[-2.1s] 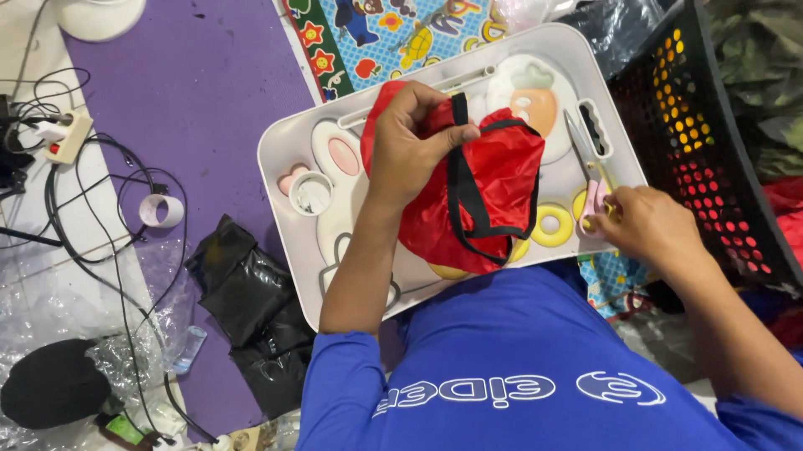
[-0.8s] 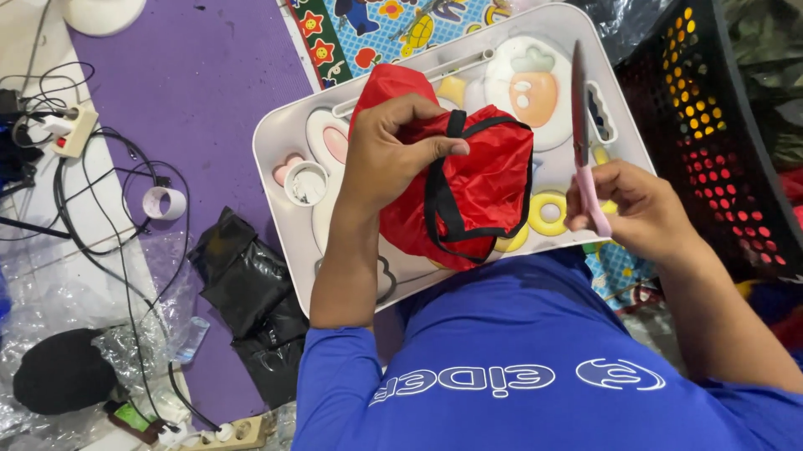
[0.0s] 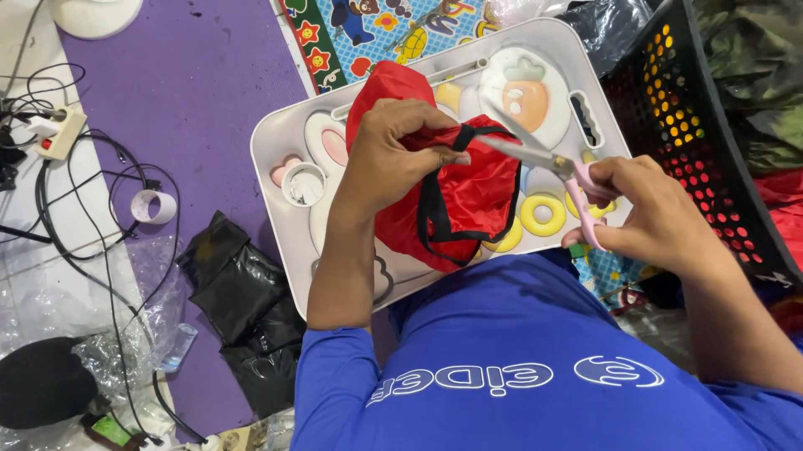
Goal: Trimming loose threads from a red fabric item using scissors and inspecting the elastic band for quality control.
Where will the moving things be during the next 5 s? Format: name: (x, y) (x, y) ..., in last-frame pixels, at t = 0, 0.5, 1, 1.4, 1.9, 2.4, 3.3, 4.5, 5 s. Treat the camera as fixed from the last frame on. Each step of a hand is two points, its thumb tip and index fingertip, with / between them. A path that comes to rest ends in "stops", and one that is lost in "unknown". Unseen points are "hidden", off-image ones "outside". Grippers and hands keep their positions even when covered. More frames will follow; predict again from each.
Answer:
red fabric item with black elastic band: (437, 172) (431, 170) (431, 168) (431, 167) (425, 166) (423, 164) stops
pink-handled scissors: (557, 165) (545, 166) (547, 170) (576, 152) (544, 171) (546, 169) (545, 171) (542, 167) (534, 176)
left hand: (474, 158)/(461, 140) (469, 159)/(459, 141) (465, 158)/(458, 143) (467, 156)/(459, 136) (465, 157)/(459, 134) (465, 156)/(457, 133) (465, 156)/(457, 132) (461, 147)/(455, 122) (461, 149)/(459, 124)
right hand: (568, 251)/(593, 191) (580, 224)/(590, 191) (609, 217)/(594, 190) (580, 237)/(608, 196) (562, 236)/(585, 200) (567, 221)/(595, 203) (563, 236)/(586, 205) (547, 243)/(566, 217) (561, 227)/(573, 222)

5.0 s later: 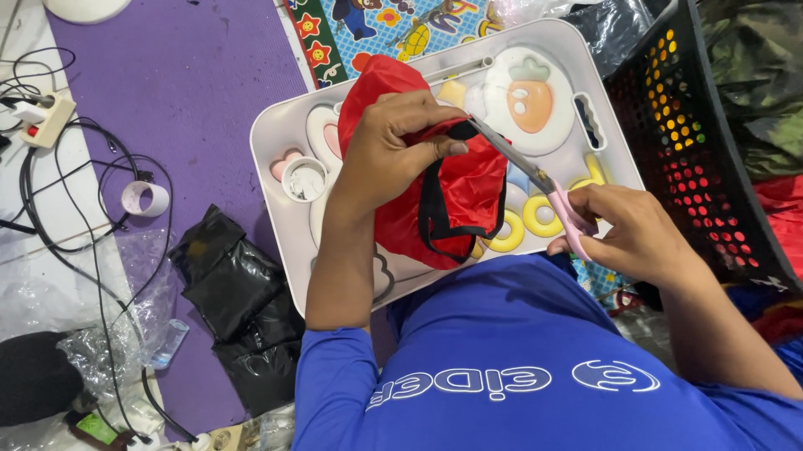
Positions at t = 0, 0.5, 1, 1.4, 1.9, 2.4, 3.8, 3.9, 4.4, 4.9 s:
red fabric item with black elastic band: (428, 167) (429, 165) (429, 168) (427, 166) (429, 164) (432, 161) (433, 163) (433, 165) (438, 165) (410, 150)
pink-handled scissors: (538, 177) (564, 155) (537, 177) (557, 167) (561, 154) (536, 176) (525, 186) (523, 186) (543, 170) (538, 174)
left hand: (471, 148)/(470, 122) (470, 147)/(469, 123) (469, 146)/(468, 123) (468, 141)/(463, 125) (466, 138)/(444, 138) (467, 146)/(452, 142) (454, 147)/(451, 154) (453, 149)/(451, 157) (456, 146)/(450, 139) (459, 125)/(447, 102)
right hand: (564, 229)/(576, 224) (554, 236)/(575, 213) (543, 243)/(574, 225) (551, 242)/(565, 214) (549, 211)/(598, 209) (547, 240)/(567, 219) (538, 255)/(558, 223) (537, 255)/(555, 223) (545, 241)/(572, 222) (547, 208)/(591, 222)

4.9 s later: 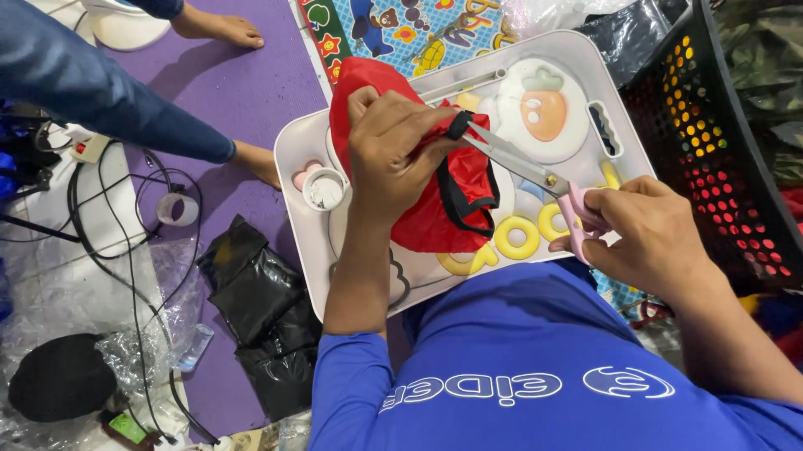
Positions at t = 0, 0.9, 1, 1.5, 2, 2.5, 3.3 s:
red fabric item with black elastic band: (422, 159) (419, 161) (418, 160) (415, 159) (414, 163) (435, 170) (445, 172)
pink-handled scissors: (550, 182) (567, 171) (559, 175) (545, 176) (575, 134) (567, 161) (566, 167)
left hand: (468, 134)/(457, 114) (477, 137)/(455, 119) (476, 136)/(456, 121) (466, 135)/(451, 117) (473, 142)/(450, 112) (451, 134)/(444, 109) (447, 137)/(459, 117)
right hand: (560, 215)/(604, 229) (553, 219)/(609, 220) (550, 231)/(601, 203) (546, 213)/(597, 219) (574, 191)/(626, 193) (587, 198)/(606, 199) (546, 169)/(559, 152)

